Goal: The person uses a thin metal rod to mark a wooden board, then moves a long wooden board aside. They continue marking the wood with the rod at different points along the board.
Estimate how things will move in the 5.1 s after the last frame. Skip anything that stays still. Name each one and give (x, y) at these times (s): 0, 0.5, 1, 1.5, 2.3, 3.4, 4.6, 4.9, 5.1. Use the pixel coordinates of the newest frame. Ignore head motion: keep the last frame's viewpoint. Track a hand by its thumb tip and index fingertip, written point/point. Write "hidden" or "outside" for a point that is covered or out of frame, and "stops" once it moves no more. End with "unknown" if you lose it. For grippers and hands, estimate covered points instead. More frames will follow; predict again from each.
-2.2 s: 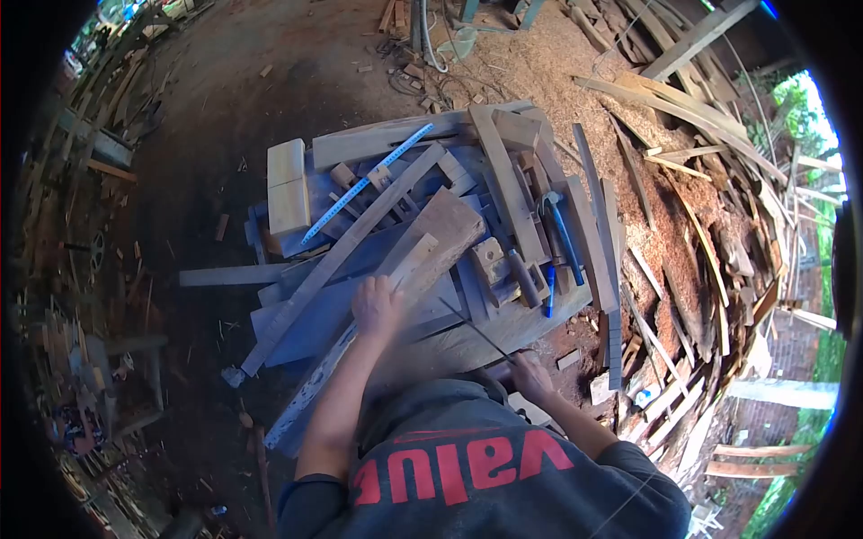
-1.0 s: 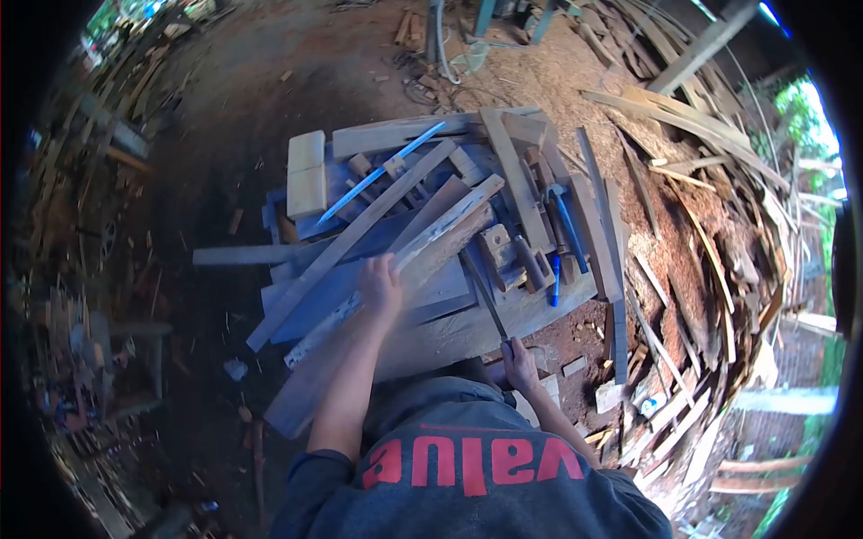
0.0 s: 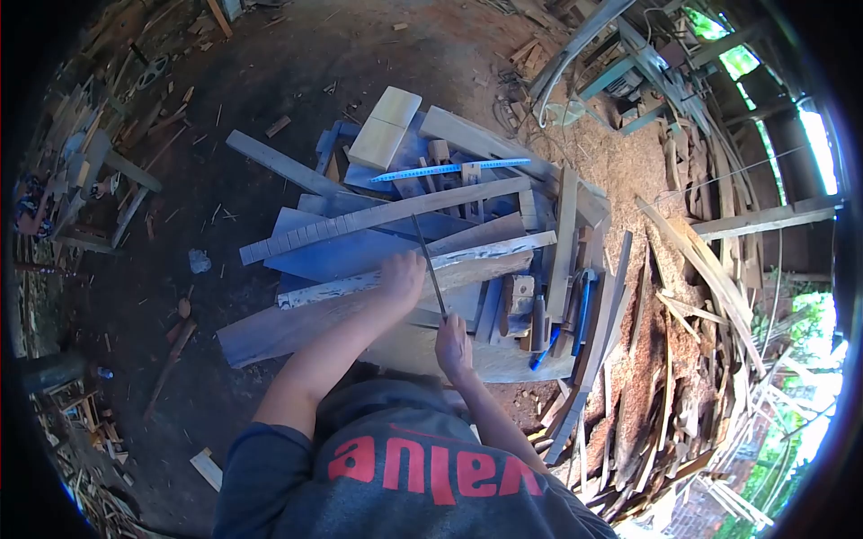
thin metal rod (file): (431, 274) (426, 256) (421, 233) (454, 283) (442, 271) (422, 233) (427, 253) (436, 268) (427, 248)
narrow wooden board with mottled white edge: (417, 267) (419, 268) (419, 267) (428, 264) (427, 259) stops
left hand: (415, 275)/(416, 264) (413, 276)/(413, 264) (413, 277)/(412, 264) (423, 277)/(422, 261) (417, 241)/(408, 249) stops
right hand: (440, 321)/(447, 320) (433, 310)/(439, 310) (430, 294)/(436, 294) (457, 335)/(463, 338) (454, 316)/(462, 319) (441, 281)/(448, 284) (455, 300)/(461, 301) (461, 314)/(466, 314) (449, 294)/(455, 293)

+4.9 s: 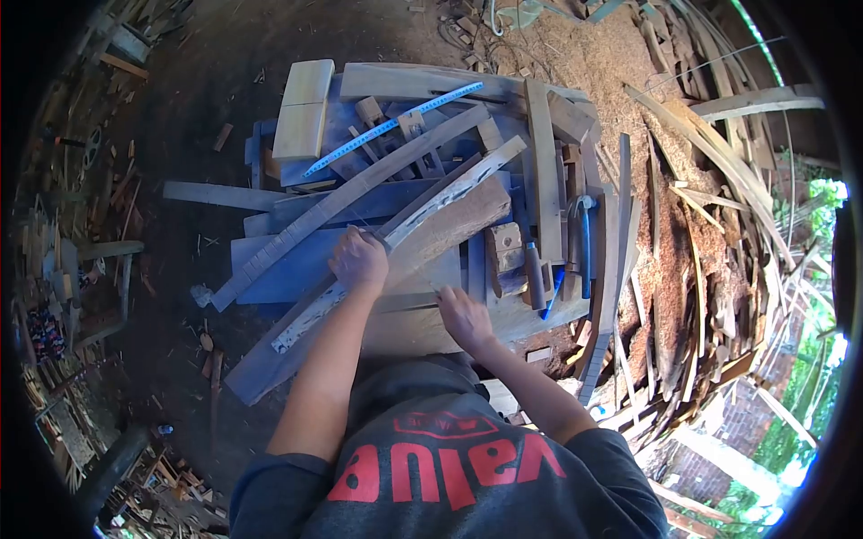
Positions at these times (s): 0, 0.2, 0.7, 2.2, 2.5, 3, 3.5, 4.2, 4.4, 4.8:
thin metal rod (file): (395, 253) (378, 235) (369, 229) (383, 242) (373, 234) (376, 229) (373, 227) (461, 297) (458, 284) (392, 258)
left hand: (363, 232)/(359, 237) (363, 233)/(358, 238) (364, 234)/(357, 236) (365, 234)/(362, 237) (365, 234)/(361, 238) (364, 234)/(359, 238) (364, 234)/(360, 238) (388, 262)/(373, 249) stops
right hand: (438, 297)/(444, 295) (418, 279)/(424, 275) (406, 270)/(411, 266) (420, 283)/(427, 281) (406, 268)/(413, 266) (398, 263)/(406, 261) (401, 265)/(407, 262) (479, 348)/(488, 351) (473, 339)/(482, 340) (423, 310)/(434, 311)

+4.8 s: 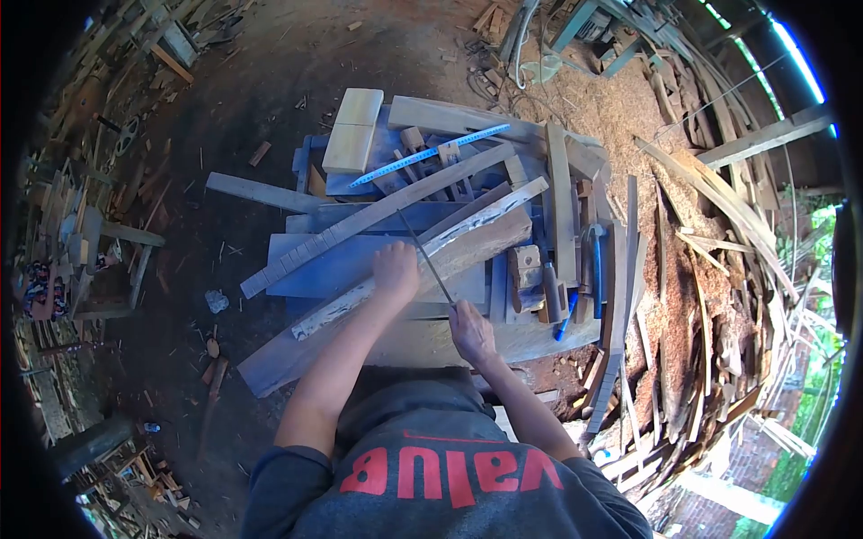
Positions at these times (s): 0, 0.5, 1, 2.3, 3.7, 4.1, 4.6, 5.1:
thin metal rod (file): (427, 261) (413, 239) (411, 241) (426, 251) (426, 270) (418, 276) (427, 282) (398, 283)
narrow wooden board with mottled white edge: (419, 255) (421, 254) (423, 252) (418, 261) (418, 261) (418, 261) (406, 264) (392, 266)
left hand: (420, 268)/(410, 250) (410, 269)/(410, 259) (412, 260)/(407, 254) (340, 304)/(425, 310) unknown
right hand: (452, 311)/(460, 314) (433, 278)/(438, 275) (432, 273)/(436, 269) (463, 310)/(471, 312) (433, 321)/(441, 322) (417, 325)/(427, 326) (436, 328)/(443, 330) (421, 332)/(425, 328)

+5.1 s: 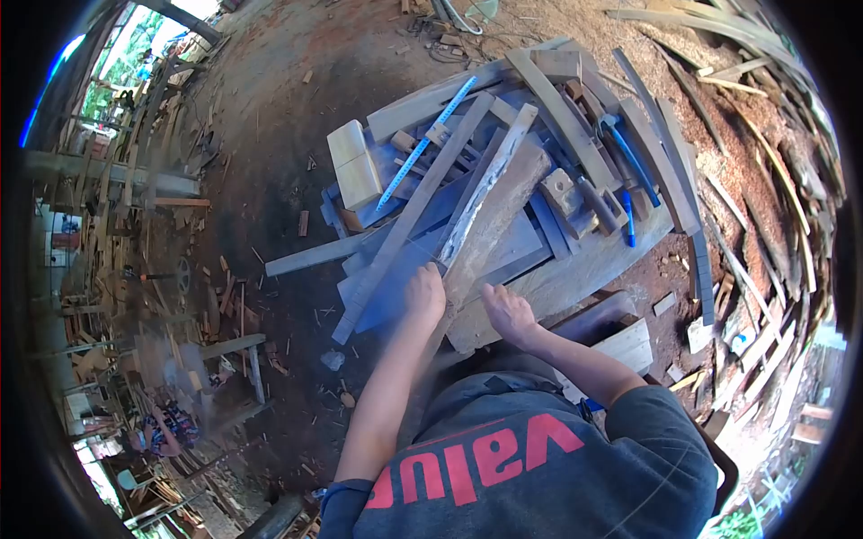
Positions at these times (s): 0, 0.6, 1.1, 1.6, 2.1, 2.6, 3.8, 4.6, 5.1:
thin metal rod (file): (450, 269) (433, 260) (433, 262) (436, 261) (442, 267) (435, 263) (421, 246) stops
left hand: (436, 278)/(431, 274) (440, 280)/(430, 273) (439, 281)/(430, 274) (433, 285)/(431, 276) (439, 282)/(431, 273) (432, 288)/(425, 282) outside (436, 275)/(432, 272) (440, 276)/(436, 270)
right hand: (491, 303)/(493, 297) (466, 282)/(465, 274) (460, 279)/(458, 270) (469, 284)/(466, 276) (483, 294)/(482, 287) (457, 278)/(460, 272) (452, 276)/(460, 268) stops

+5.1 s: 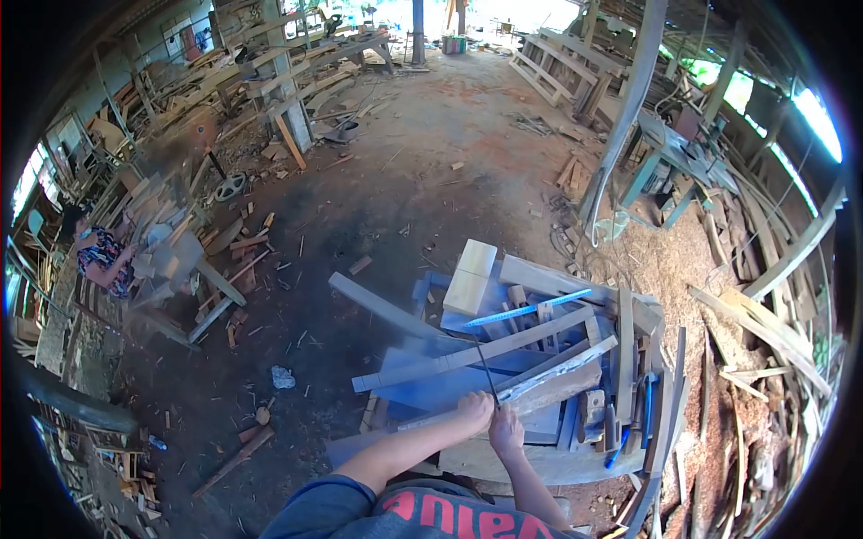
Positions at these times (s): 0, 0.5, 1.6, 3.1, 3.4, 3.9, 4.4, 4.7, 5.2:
thin metal rod (file): (488, 377) (489, 378) (491, 384) (495, 387) (492, 375) (495, 394) (503, 420) (540, 434) (533, 422)
right hand: (496, 413)/(501, 414) (497, 418)/(502, 421) (500, 423)/(505, 425) (508, 425)/(514, 427) (503, 409)/(509, 411) (504, 432)/(510, 434) (518, 458)/(522, 460) (541, 475)/(545, 478) (533, 464)/(535, 468)

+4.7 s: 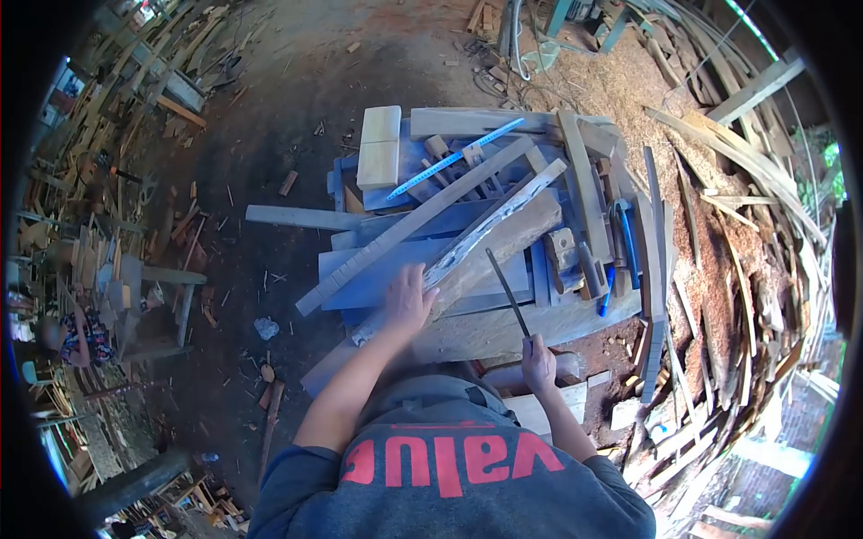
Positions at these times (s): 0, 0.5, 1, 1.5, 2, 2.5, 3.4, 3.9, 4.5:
thin metal rod (file): (508, 295) (494, 285) (485, 276) (474, 267) (474, 269) (458, 256) (440, 235) (445, 242) (495, 253)
left hand: (434, 290)/(422, 266) (425, 282)/(423, 273) (429, 290)/(425, 274) (423, 296)/(422, 278) (433, 298)/(429, 276) (445, 277)/(441, 263) (444, 275)/(441, 267) (447, 272)/(443, 266) (442, 282)/(431, 262)
right hand: (524, 343)/(530, 346) (509, 334)/(514, 337) (499, 326)/(505, 329) (492, 317)/(496, 320) (492, 317)/(495, 317) (481, 306)/(487, 305) (471, 287)/(476, 286) (474, 297)/(479, 296) (505, 312)/(506, 309)

